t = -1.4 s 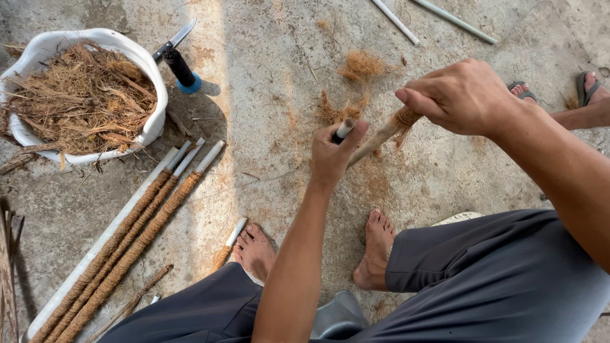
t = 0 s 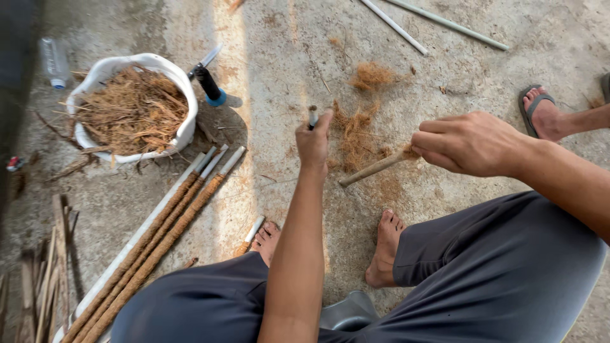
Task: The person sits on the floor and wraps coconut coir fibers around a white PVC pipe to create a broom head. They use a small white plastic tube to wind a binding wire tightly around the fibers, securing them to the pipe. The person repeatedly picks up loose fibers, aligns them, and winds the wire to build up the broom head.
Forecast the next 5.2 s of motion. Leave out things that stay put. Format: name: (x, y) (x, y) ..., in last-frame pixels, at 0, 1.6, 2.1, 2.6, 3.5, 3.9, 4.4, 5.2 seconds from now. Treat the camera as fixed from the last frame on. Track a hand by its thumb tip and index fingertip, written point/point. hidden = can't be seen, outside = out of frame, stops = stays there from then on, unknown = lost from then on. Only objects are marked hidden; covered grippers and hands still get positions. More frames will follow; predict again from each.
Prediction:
PVC pipe with coir-wrapped tip: (400, 155) hidden hidden hidden (270, 80) (326, 98) (358, 64) (358, 57)
small white tube with black binding wire: (313, 117) hidden hidden hidden (120, 72) (209, 52) (234, 46) (353, 90)

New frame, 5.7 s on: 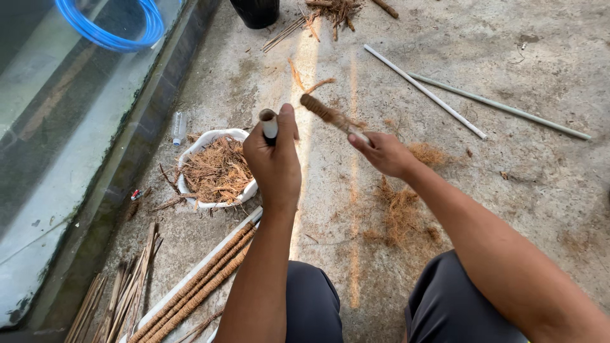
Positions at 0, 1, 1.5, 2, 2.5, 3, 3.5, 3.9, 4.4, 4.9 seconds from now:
PVC pipe with coir-wrapped tip: (360, 138) (351, 205) (341, 193) stops
small white tube with black binding wire: (270, 128) (300, 202) (308, 210) (312, 196) (317, 180) stops
clump of coconut coir fibers: (427, 154) (427, 154) (416, 161) (422, 182) (401, 210) (396, 224) (375, 220) (386, 215) (382, 221) (384, 232)
small tuft of coir fibers: hidden hidden hidden hidden hidden (415, 193) (433, 185) stops
left hand: (286, 108)/(291, 135) (304, 207)/(295, 207) (310, 225)/(296, 218) (341, 200)/(331, 197) (388, 198)/(388, 201) (389, 212)/(389, 216) (376, 208)/(376, 212) (376, 212)/(373, 214) stops
right hand: (352, 137)/(366, 157) (344, 200)/(343, 210) (422, 166)/(423, 149) (414, 185)/(409, 184) (412, 201)/(408, 200) (434, 209)/(430, 209) (395, 214)/(400, 212) (385, 219)/(384, 222) (383, 211)/(382, 211) (388, 211)/(387, 212)

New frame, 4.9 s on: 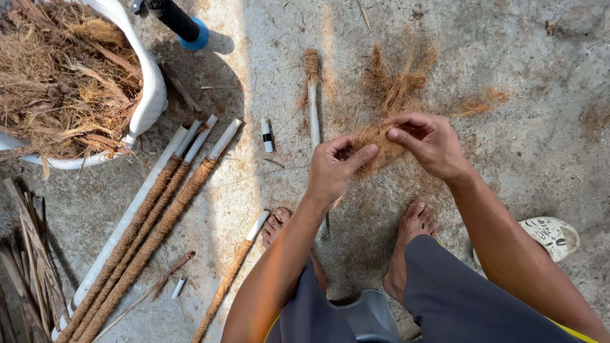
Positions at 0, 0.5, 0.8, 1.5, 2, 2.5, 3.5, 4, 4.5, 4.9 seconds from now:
clump of coconut coir fibers: (376, 146) (366, 134) (367, 137) (369, 148) (354, 139) (295, 129) (350, 137) (347, 133) (354, 130) (354, 126)
left hand: (372, 150)/(371, 142) (364, 142)/(362, 138) (355, 138)/(354, 135) (360, 142)/(362, 144) (353, 137)/(349, 138) (295, 120)/(302, 121) (344, 133)/(344, 129) (338, 128)/(344, 130) (336, 130)/(344, 130) (358, 138)/(352, 129)
right hand: (392, 134)/(387, 129) (376, 148)/(371, 151) (380, 142)/(372, 140) (377, 150)/(374, 151) (364, 165)/(365, 156) (430, 141)/(428, 139) (357, 136)/(362, 143) (356, 138)/(358, 140) (372, 132)/(377, 137) (371, 129)/(373, 123)

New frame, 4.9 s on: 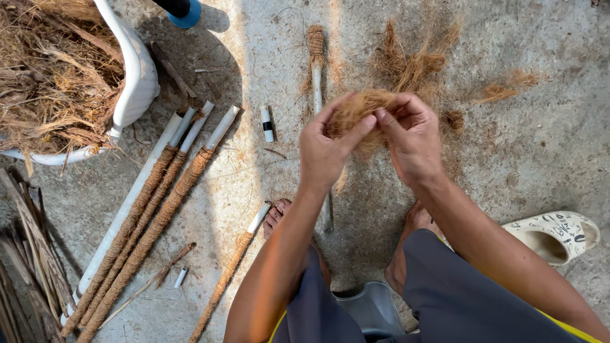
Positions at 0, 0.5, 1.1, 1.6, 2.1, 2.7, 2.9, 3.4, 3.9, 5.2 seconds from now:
clump of coconut coir fibers: (360, 114) (351, 115) (365, 111) (371, 112) (347, 131) (360, 105) (350, 115) (373, 108) (370, 109) (352, 130)
left hand: (365, 122)/(360, 110) (349, 117)/(351, 112) (359, 110)/(360, 102) (353, 110)/(330, 89) (325, 107)/(322, 100) (354, 115)/(351, 112) (334, 110)/(341, 110) (333, 113)/(344, 88) (351, 123)/(345, 108) (340, 118)/(342, 114)
right hand: (381, 112)/(383, 104) (350, 141)/(355, 138) (374, 120)/(370, 109) (373, 117)/(365, 110) (346, 138)/(346, 137) (355, 127)/(360, 125) (348, 138)/(353, 135) (359, 133)/(356, 127) (358, 131)/(352, 118) (364, 116)/(367, 118)

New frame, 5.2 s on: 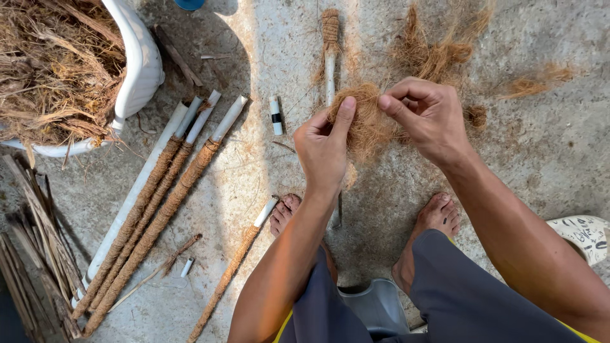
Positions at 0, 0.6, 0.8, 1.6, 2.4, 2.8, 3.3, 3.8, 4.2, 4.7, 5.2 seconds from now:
PVC pipe with coir-wrapped tip: (331, 97) (331, 97) (331, 97) (331, 97) (331, 97) (331, 97) (331, 97) (331, 97) (331, 97) (331, 97) (323, 114)
clump of coconut coir fibers: (365, 119) (365, 114) (367, 116) (356, 114) (337, 132) (349, 127) (345, 124) (350, 134) (347, 128) (289, 120) (266, 121)
left hand: (353, 107)/(355, 102) (353, 110)/(360, 103) (361, 112)/(359, 109) (364, 126)/(350, 90) (316, 130)/(332, 104) (337, 124)/(338, 110) (347, 131)/(327, 105) (323, 128)/(326, 99) (330, 125)/(327, 100) (276, 120)/(287, 110) (253, 123)/(260, 113)
right hand: (379, 104)/(382, 106) (369, 121)/(366, 116) (370, 123)/(368, 112) (376, 128)/(354, 121) (356, 120)/(359, 116) (356, 123)/(358, 121) (357, 120)/(344, 116) (348, 131)/(336, 131) (353, 128)/(339, 128) (349, 112)/(354, 109) (339, 107)/(342, 104)

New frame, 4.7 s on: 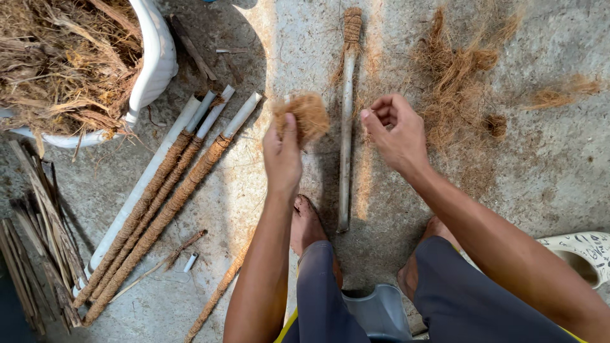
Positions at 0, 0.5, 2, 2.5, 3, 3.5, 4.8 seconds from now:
PVC pipe with coir-wrapped tip: (346, 122) (356, 120) (340, 129) (332, 132) (332, 132) (334, 139) (283, 130)
clump of coconut coir fibers: (303, 117) (280, 116) (311, 123) (323, 124) (325, 124) (340, 124) (288, 116)
left hand: (290, 117)/(302, 106) (266, 118)/(274, 107) (306, 119)/(312, 100) (313, 122)/(323, 109) (288, 127)/(307, 113) (320, 108)/(344, 105) (310, 124)/(305, 127)
right hand: (366, 113)/(371, 110) (355, 107)/(358, 103) (338, 148)/(359, 127) (336, 154)/(346, 136) (332, 155)/(345, 133) (335, 159)/(340, 153) (327, 103)/(341, 127)

